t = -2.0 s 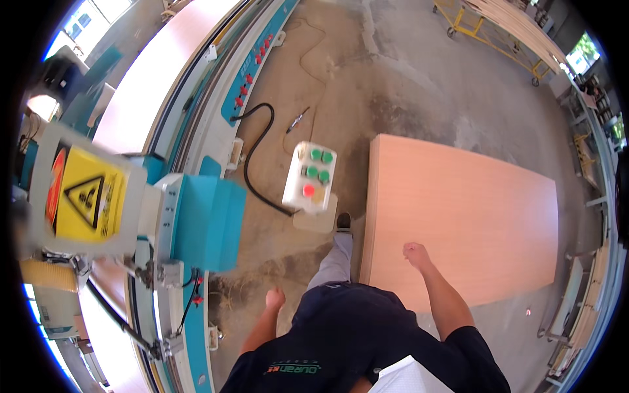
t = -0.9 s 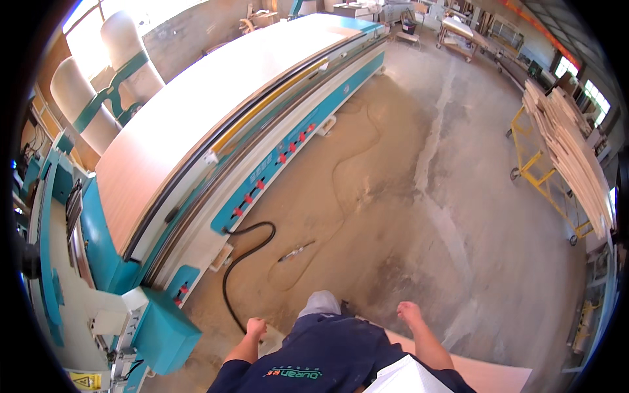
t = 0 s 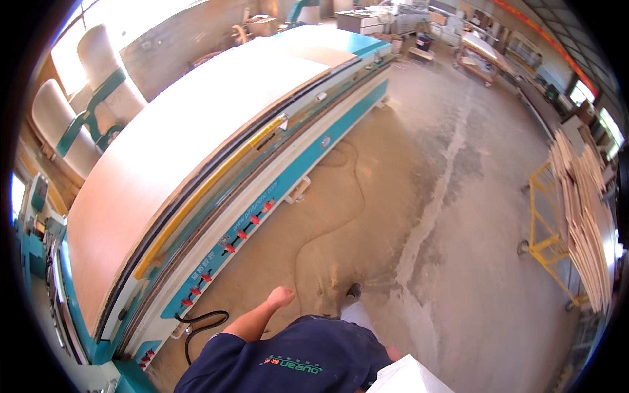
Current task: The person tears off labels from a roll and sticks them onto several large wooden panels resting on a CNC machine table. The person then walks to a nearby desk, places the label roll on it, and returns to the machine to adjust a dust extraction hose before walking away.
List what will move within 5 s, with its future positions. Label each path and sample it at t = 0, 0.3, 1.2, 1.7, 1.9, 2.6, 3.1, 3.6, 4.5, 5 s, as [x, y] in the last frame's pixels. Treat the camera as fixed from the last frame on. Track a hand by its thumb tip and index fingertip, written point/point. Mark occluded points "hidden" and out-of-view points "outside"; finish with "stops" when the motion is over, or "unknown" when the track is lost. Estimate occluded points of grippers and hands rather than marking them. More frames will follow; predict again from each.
roll of white labels: [321, 96] [321, 96] [321, 96] [324, 106] [326, 110] [317, 229] [288, 383] outside hidden hidden
left hand: [293, 296]/[291, 298] [279, 292]/[281, 297] [289, 215]/[292, 218] [373, 209]/[376, 214] [358, 204]/[359, 211] [324, 225]/[313, 233] [296, 368]/[295, 374] outside unknown
right hand: [384, 348]/[382, 349] [417, 262]/[417, 265] [334, 116]/[337, 110] [320, 105]/[325, 102] [324, 109]/[331, 107] [302, 230]/[307, 239] [260, 376]/[278, 379] outside unknown

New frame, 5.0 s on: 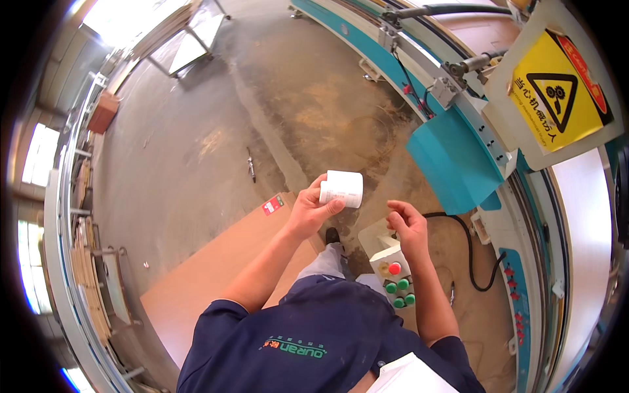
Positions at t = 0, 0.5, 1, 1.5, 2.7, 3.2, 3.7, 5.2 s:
roll of white labels: [341, 190] [307, 148] [277, 65] [286, 22] outside outside outside outside
left hand: [344, 201]/[347, 196] [313, 163]/[318, 158] [282, 70]/[286, 71] [286, 29]/[291, 31] outside outside outside outside
right hand: [392, 213]/[390, 203] [321, 139]/[321, 139] [301, 36]/[299, 40] [299, 13]/[299, 15] outside outside outside outside

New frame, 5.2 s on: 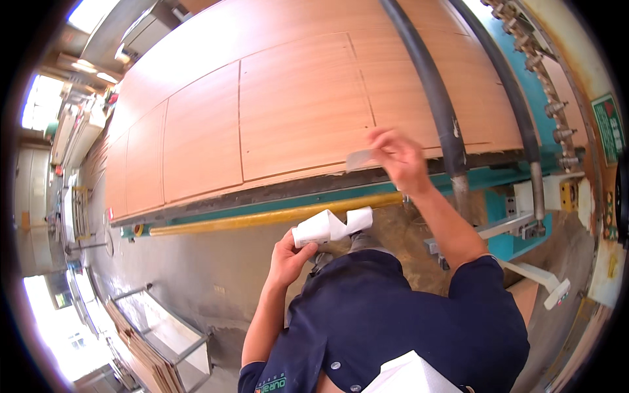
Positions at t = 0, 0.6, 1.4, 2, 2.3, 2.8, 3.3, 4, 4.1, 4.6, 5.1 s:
roll of white labels: [312, 232] [311, 236] [328, 244] [332, 242] [331, 236] [297, 228] [257, 246] [241, 224] [240, 219] [259, 203] [257, 214]
white printed label: [360, 159] [411, 164] [458, 76] [481, 87] [470, 106] [480, 105] stops
white printed label: hidden hidden hidden hidden hidden hidden hidden hidden hidden [234, 175] [318, 73]
left hand: [314, 245]/[314, 234] [316, 244]/[314, 235] [329, 252]/[330, 247] [333, 248]/[332, 245] [331, 243]/[330, 239] [298, 231]/[302, 223] [261, 244]/[274, 244] [245, 224]/[253, 231] [244, 219]/[253, 226] [259, 208]/[265, 214] [254, 218]/[262, 220]
right hand: [372, 150]/[376, 150] [425, 173]/[428, 173] [458, 85]/[458, 87] [483, 95]/[484, 95] [464, 130]/[467, 112] [470, 122]/[471, 116] [269, 253]/[258, 246] [252, 218]/[248, 211] [253, 210]/[248, 205] [264, 175]/[267, 178] [342, 78]/[342, 77]

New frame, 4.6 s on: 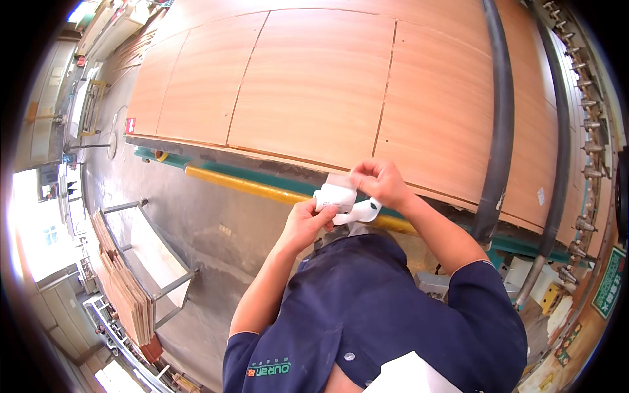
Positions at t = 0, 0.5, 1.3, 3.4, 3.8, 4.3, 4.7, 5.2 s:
roll of white labels: [334, 199] [325, 207] [306, 190] [208, 157] [188, 166] [145, 185] [142, 180] [138, 153]
white printed label: [339, 181] [443, 100] [423, 126] [423, 126] [423, 126] [423, 126] hidden hidden
left hand: [334, 207]/[335, 212] [322, 211]/[327, 214] [301, 191]/[311, 187] [203, 152]/[216, 155] [180, 160]/[196, 169] [148, 191]/[155, 188] [146, 184]/[151, 182] [141, 157]/[145, 156]
right hand: [353, 177]/[353, 180] [450, 106]/[450, 105] [420, 169]/[430, 142] [311, 114]/[314, 87] [228, 154]/[227, 142] [143, 185]/[141, 182] [142, 177]/[141, 174] [140, 150]/[138, 146]

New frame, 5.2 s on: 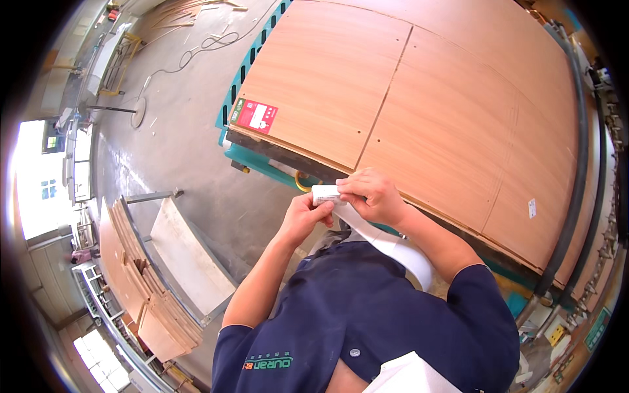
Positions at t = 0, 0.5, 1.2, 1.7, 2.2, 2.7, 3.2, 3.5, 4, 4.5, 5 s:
roll of white labels: [327, 196] [343, 194] [337, 190] [276, 159] [239, 162] [230, 176] [226, 149] [214, 139] [161, 128] [156, 92] [191, 29]
white printed label: hidden [365, 115] [413, 124] [444, 131] stops
white printed label: hidden hidden hidden hidden hidden [320, 68] [317, 85] [324, 88] stops
left hand: [330, 203]/[334, 202] [345, 206]/[346, 202] [335, 194]/[341, 194] [279, 162]/[291, 165] [240, 169]/[247, 168] [228, 181]/[233, 179] [223, 146]/[235, 147] [210, 133]/[222, 139] [162, 121]/[174, 134] [156, 94]/[160, 98] [185, 35]/[186, 39]
right hand: [346, 197]/[344, 190] [376, 114]/[374, 113] [423, 150]/[429, 126] [292, 172]/[281, 152] [248, 155]/[246, 153] [334, 69]/[336, 71] [325, 110]/[327, 91] [330, 126]/[334, 99] [160, 135]/[154, 125] [159, 90]/[158, 87] [203, 7]/[204, 9]

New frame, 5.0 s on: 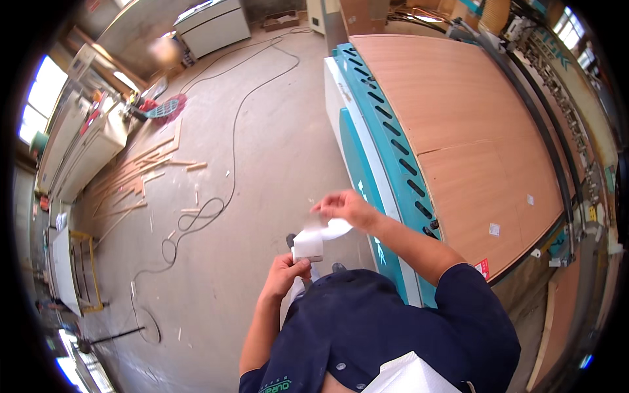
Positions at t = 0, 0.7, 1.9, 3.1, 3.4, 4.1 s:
roll of white labels: [308, 248] [293, 147] [331, 102] [325, 85] [369, 107] [393, 380]
white printed label: [314, 220] [409, 85] [449, 88] stops
left hand: [307, 261]/[310, 265] [289, 150]/[293, 153] [329, 99]/[330, 106] [326, 89]/[329, 95] [366, 104]/[371, 112] [387, 372]/[388, 380]
right hand: [322, 208]/[323, 211] [417, 93]/[417, 96] [426, 98]/[441, 96] [415, 106]/[435, 110] [370, 132]/[382, 136] [378, 381]/[388, 391]

